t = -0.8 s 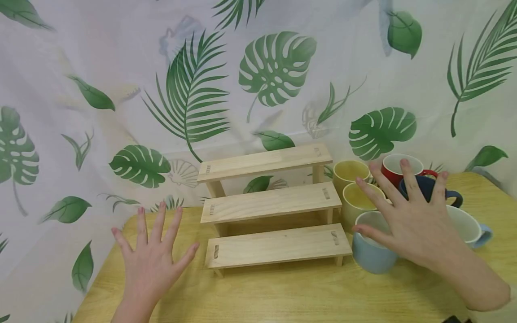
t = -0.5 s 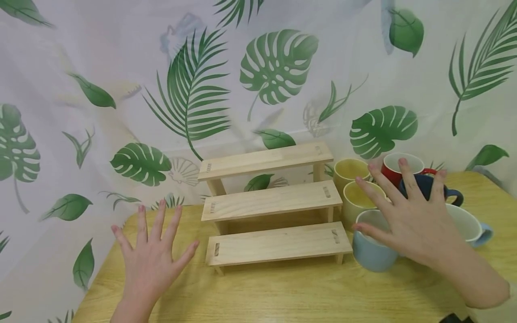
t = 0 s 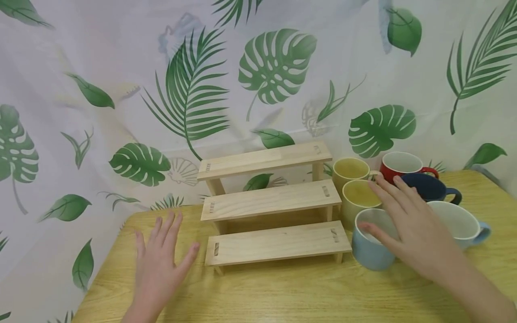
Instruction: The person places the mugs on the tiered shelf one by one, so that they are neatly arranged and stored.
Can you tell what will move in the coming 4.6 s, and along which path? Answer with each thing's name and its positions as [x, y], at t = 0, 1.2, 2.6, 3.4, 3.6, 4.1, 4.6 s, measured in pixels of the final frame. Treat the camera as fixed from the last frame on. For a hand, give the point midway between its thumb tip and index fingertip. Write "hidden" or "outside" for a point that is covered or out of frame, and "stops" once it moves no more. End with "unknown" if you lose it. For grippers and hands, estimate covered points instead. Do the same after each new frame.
left hand: [204, 223] [217, 237] [230, 240] unknown
right hand: [363, 200] [381, 218] [387, 218] [385, 223] stops

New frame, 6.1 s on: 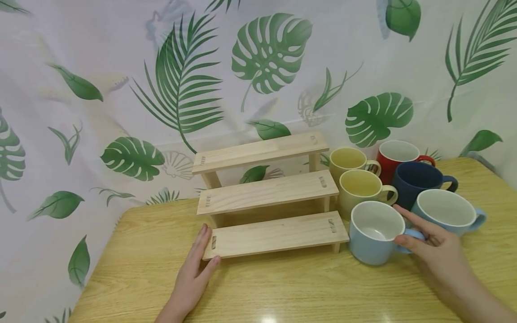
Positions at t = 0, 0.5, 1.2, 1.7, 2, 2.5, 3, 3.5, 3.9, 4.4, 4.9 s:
light blue mug: [376, 233] [376, 229] [352, 202] [277, 167] [242, 155] [220, 139] stops
right hand: [391, 217] [393, 212] [371, 183] [296, 145] [261, 133] [239, 121] [236, 120] [237, 120] [242, 126] [259, 147] [296, 172]

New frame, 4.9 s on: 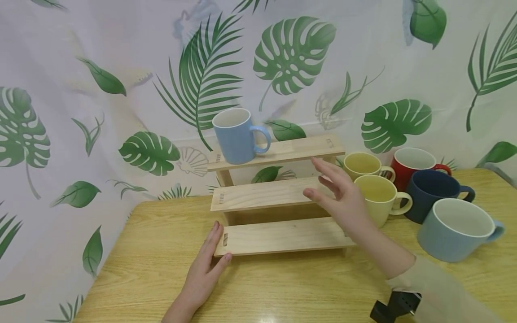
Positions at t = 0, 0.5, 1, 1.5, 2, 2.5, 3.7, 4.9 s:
light blue mug: [456, 231] [456, 231] [456, 231] [456, 231] [456, 231] [456, 231] [456, 231] [472, 238]
right hand: [312, 174] [346, 190] [374, 203] [419, 204] [446, 199] [463, 201] [465, 207] [464, 213]

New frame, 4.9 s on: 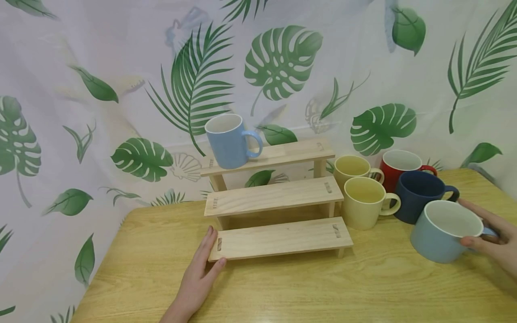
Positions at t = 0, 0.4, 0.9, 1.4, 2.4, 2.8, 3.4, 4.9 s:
light blue mug: [447, 231] [446, 228] [423, 218] [379, 191] [304, 138] [288, 133] [281, 132] [283, 132]
right hand: [450, 212] [449, 210] [432, 199] [393, 174] [317, 120] [300, 115] [294, 115] [340, 155]

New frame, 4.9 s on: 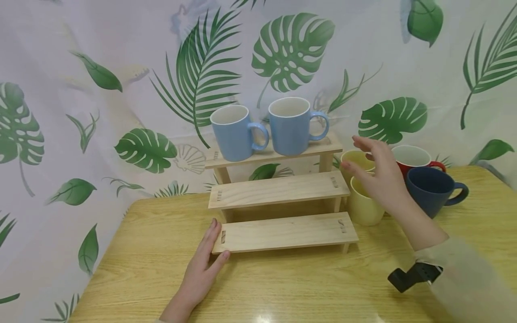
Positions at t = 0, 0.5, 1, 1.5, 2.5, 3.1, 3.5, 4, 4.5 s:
pale yellow mug: [366, 203] [366, 203] [366, 203] [371, 197] [381, 200] stops
right hand: [348, 150] [370, 173] [376, 183] [379, 182] [387, 185] [388, 184] [390, 184] stops

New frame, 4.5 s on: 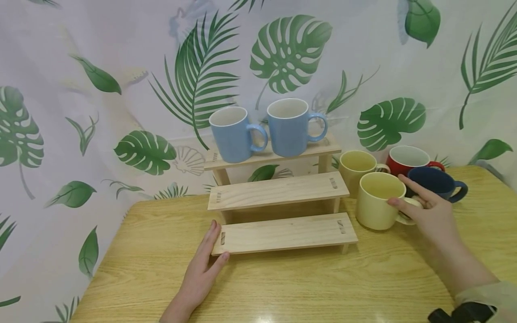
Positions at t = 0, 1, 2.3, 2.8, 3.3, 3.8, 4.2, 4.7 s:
pale yellow mug: [380, 201] [384, 189] [280, 183] [256, 181] [243, 181] [239, 180] stops
right hand: [393, 184] [403, 173] [301, 163] [277, 161] [264, 162] [259, 160] [258, 160] [270, 164]

